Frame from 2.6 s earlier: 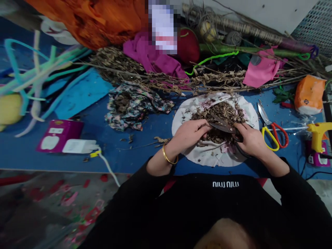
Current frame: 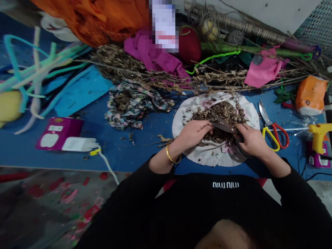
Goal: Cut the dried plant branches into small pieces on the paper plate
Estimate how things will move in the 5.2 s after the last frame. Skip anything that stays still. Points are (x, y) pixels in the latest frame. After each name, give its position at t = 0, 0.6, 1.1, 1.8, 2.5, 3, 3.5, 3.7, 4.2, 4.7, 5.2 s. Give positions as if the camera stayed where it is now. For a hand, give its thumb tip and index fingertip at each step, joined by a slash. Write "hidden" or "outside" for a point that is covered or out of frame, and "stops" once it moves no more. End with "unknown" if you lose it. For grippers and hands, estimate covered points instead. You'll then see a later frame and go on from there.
large dark metal scissors: (233, 129) (232, 130) (232, 131) (234, 125) (238, 122) stops
thin dried plant branches: (165, 141) (166, 142) (166, 142) (167, 138) (167, 131) (167, 135) (166, 136) (166, 136) stops
left hand: (211, 126)/(210, 135) (211, 126)/(210, 135) (212, 126)/(210, 136) (213, 125)/(211, 129) (212, 119)/(206, 126) (212, 122)/(209, 131) (213, 124)/(210, 134) (212, 122)/(208, 131) (210, 122)/(208, 130) (213, 123)/(211, 131) (213, 123)/(212, 132)
right hand: (237, 137)/(233, 126) (237, 138)/(233, 127) (237, 138)/(234, 128) (237, 133)/(234, 121) stops

